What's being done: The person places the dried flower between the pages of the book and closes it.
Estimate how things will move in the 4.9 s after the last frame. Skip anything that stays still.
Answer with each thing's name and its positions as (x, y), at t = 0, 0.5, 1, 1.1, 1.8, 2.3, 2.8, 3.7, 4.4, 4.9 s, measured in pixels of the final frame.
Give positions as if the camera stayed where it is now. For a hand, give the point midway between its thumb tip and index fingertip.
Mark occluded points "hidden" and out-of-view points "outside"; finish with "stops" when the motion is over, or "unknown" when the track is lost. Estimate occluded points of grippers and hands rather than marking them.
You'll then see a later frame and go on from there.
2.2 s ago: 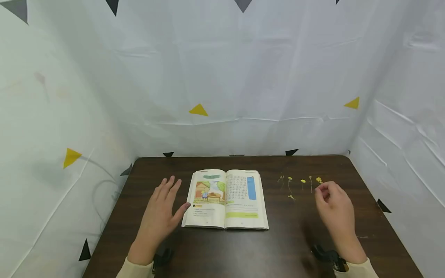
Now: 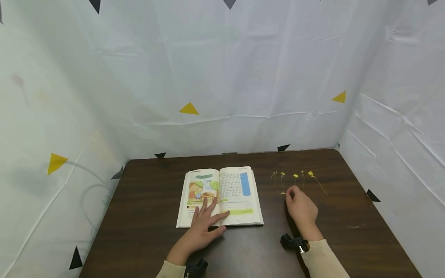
small pale dried flower: (283, 193) (283, 193) (282, 193) (282, 194) (282, 194) (270, 186) (244, 185) (226, 189) hidden hidden
right hand: (286, 192) (287, 194) (286, 194) (287, 193) (283, 194) (272, 186) (245, 183) (228, 185) (229, 186) (242, 185)

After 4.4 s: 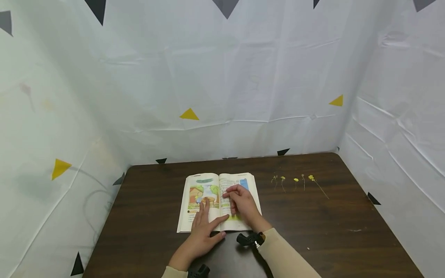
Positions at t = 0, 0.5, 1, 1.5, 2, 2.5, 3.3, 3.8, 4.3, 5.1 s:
right hand: (230, 190) (242, 189) (254, 211) (253, 210) (252, 209) (254, 206) (240, 210) (232, 216) stops

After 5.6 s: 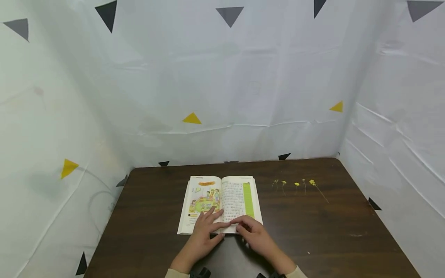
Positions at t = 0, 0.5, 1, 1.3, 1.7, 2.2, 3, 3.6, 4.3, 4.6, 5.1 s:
long-stemmed yellow dried flower: (317, 188) (317, 188) (317, 188) (317, 188) (317, 188) (319, 191) (323, 194) (325, 194) (261, 192) (228, 193) (225, 199)
right hand: (235, 220) (272, 208) (320, 200) (320, 192) (318, 192) (320, 197) (323, 198) (324, 200) (261, 195) (232, 198) (230, 198)

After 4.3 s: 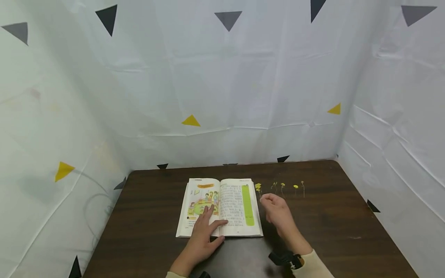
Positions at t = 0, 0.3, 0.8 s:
long-stemmed yellow dried flower: (259, 193) (227, 194) (224, 201)
right hand: (260, 197) (230, 200) (229, 200)

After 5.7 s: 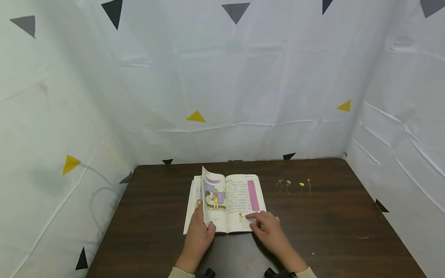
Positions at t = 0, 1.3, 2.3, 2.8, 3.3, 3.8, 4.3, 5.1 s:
thin dried flower with small head: (309, 185) (309, 185) (309, 185) (318, 187) (318, 191) (313, 190) (322, 186) (319, 186)
left hand: (209, 209) (233, 221) stops
right hand: (248, 218) (257, 218) (309, 196) (311, 196) (314, 198) (314, 200) (318, 194) (318, 189)

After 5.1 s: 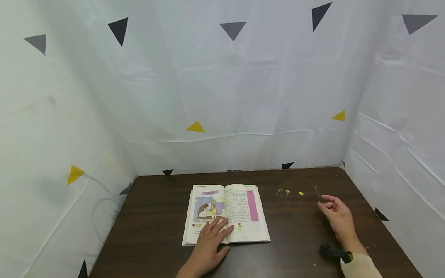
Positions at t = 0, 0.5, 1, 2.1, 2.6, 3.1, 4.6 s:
thin dried flower with small head: (317, 194) (316, 192) (294, 207) (232, 208) (230, 208) (226, 211) hidden
right hand: (317, 197) (312, 198) (291, 213) (233, 215) (233, 213) (230, 215) (260, 229)

